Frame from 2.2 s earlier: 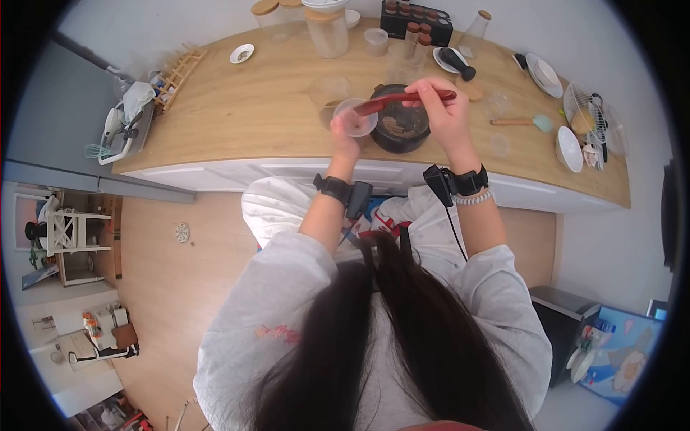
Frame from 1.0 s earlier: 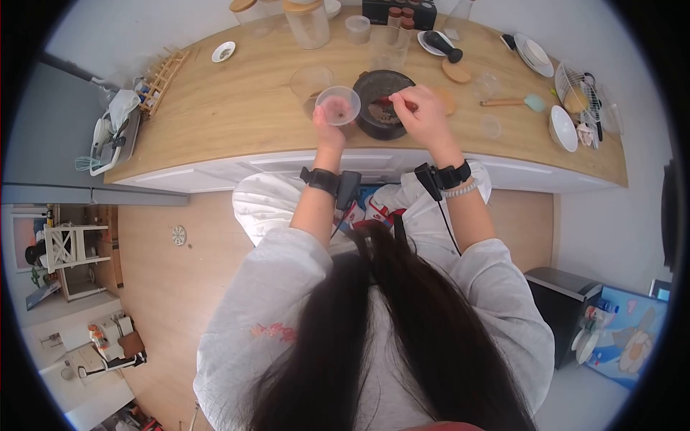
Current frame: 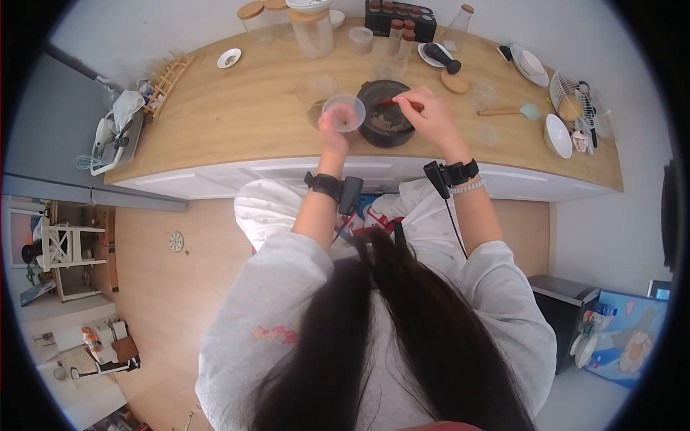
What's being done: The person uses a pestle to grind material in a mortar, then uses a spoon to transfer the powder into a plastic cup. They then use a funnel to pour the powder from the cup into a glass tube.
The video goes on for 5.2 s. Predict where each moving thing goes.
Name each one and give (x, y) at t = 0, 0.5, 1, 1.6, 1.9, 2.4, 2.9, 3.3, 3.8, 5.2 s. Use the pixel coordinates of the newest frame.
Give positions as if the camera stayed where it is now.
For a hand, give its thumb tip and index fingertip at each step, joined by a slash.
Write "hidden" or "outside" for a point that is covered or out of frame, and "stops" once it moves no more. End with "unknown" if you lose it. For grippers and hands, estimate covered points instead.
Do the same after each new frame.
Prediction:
red silicone spatula: (397, 102) (401, 100) (393, 108) (400, 99) (400, 98) (408, 92) (370, 100) (410, 93) (394, 108) (406, 99)
left hand: (322, 111)/(350, 113) (320, 113)/(349, 114) (321, 114)/(349, 114) (319, 114)/(349, 114) (319, 113)/(350, 115) (319, 112)/(350, 115) (323, 108)/(351, 98) (320, 109)/(351, 114) stops
right hand: (404, 102)/(402, 102) (405, 100)/(403, 101) (391, 102)/(395, 109) (413, 73)/(404, 88) (416, 75)/(406, 89) (434, 74)/(419, 84) (379, 107)/(374, 102) (414, 83)/(411, 88) (385, 108)/(394, 111) (405, 94)/(407, 102)

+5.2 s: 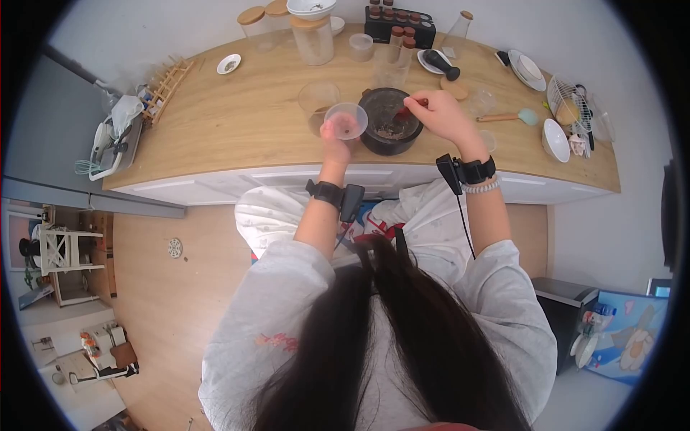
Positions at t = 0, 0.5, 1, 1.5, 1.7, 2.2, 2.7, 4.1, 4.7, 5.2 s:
red silicone spatula: (410, 108) (379, 86) (398, 102) (405, 110) (405, 113) (409, 113) (398, 107) (406, 105) (397, 118) (402, 109)
right hand: (408, 103)/(411, 111) (372, 84)/(383, 96) (411, 78)/(404, 94) (424, 92)/(414, 103) (426, 98)/(415, 108) (434, 103)/(419, 110) (421, 101)/(406, 99) (409, 105)/(405, 107) (396, 112)/(398, 114) (395, 108)/(404, 114)

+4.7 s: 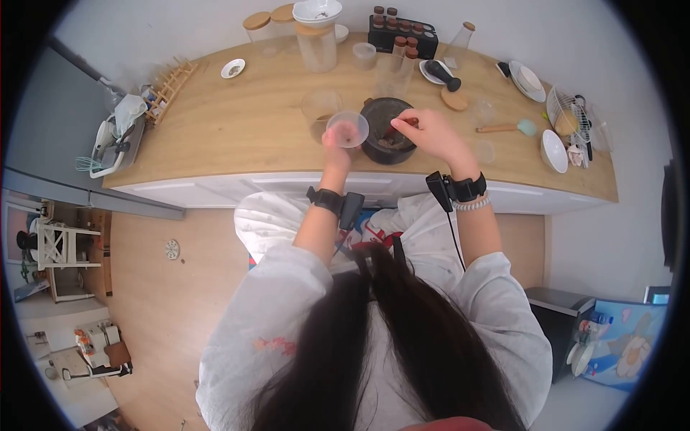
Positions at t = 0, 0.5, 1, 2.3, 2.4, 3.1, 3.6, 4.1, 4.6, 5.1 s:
red silicone spatula: (398, 128) (403, 120) (402, 119) (391, 107) (398, 107) (408, 117) (413, 116) (412, 114) (404, 111) (395, 111)
right hand: (397, 122)/(399, 125) (396, 118)/(405, 124) (395, 96)/(405, 109) (398, 75)/(399, 100) (407, 78)/(403, 102) (431, 101)/(419, 113) (446, 103)/(426, 111) (441, 111)/(427, 109) (411, 110)/(406, 106) (401, 114)/(399, 112)

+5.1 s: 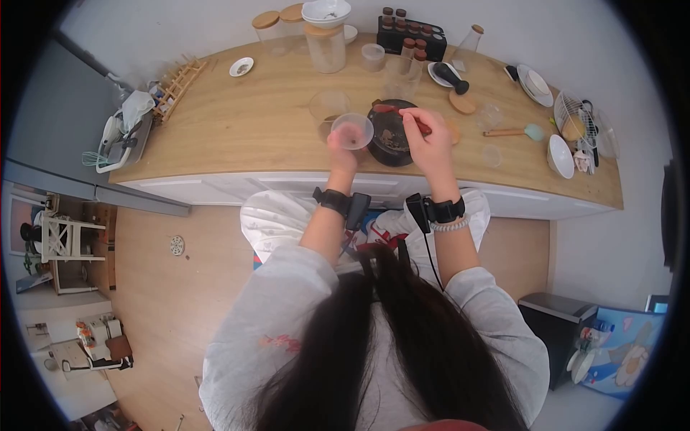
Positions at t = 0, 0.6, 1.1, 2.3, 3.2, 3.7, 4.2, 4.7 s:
red silicone spatula: (402, 113) (390, 119) (397, 116) (401, 125) (406, 132) (402, 136) (409, 137) (413, 135)
right hand: (408, 117)/(406, 114) (395, 123)/(394, 121) (402, 119)/(401, 118) (408, 128)/(405, 127) (412, 136)/(410, 135) (409, 139)/(407, 138) (414, 140)/(412, 139) (421, 140)/(418, 138)

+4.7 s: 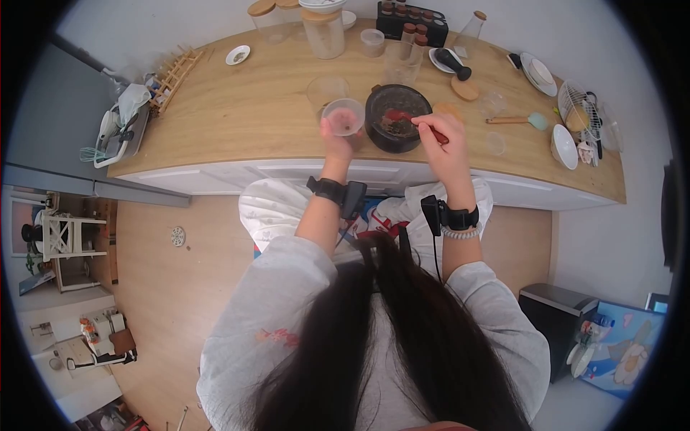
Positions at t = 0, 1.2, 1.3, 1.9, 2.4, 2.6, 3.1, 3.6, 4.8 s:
red silicone spatula: (415, 121) (413, 109) (413, 108) (414, 106) (402, 106) (400, 106) (397, 108) (412, 106) (411, 106)
right hand: (423, 126)/(420, 124) (415, 102)/(412, 111) (415, 103)/(413, 109) (414, 101)/(412, 100) (393, 102)/(401, 108) (389, 105)/(398, 109) (398, 97)/(402, 104) (421, 91)/(426, 97) (418, 93)/(424, 103)

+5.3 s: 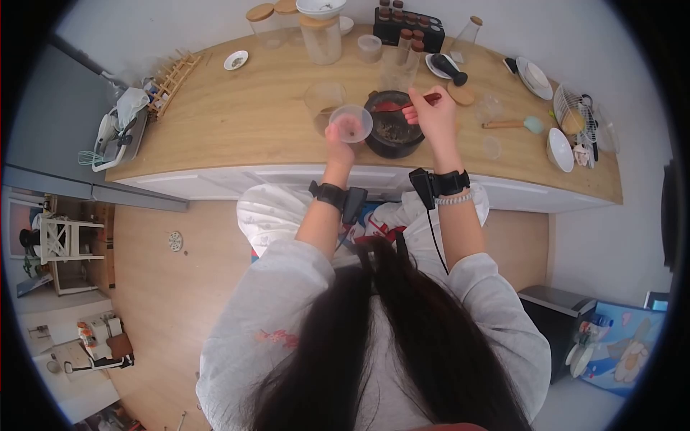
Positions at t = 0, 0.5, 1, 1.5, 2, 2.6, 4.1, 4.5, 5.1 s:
red silicone spatula: (405, 105) (407, 108) (409, 117) (406, 121) (408, 117) (409, 120) (403, 90) (394, 99) (396, 100)
left hand: (326, 123)/(356, 124) (326, 124)/(357, 126) (327, 122)/(357, 126) (327, 122)/(357, 126) (326, 123)/(357, 127) (328, 123)/(358, 126) (327, 123)/(357, 123) (326, 124)/(354, 120) (317, 131)/(341, 126)
right hand: (412, 88)/(419, 99) (414, 95)/(422, 105) (420, 109)/(424, 118) (413, 119)/(417, 125) (417, 108)/(420, 117) (422, 113)/(423, 122) (416, 98)/(411, 95) (403, 107)/(399, 104) (406, 108)/(401, 105)

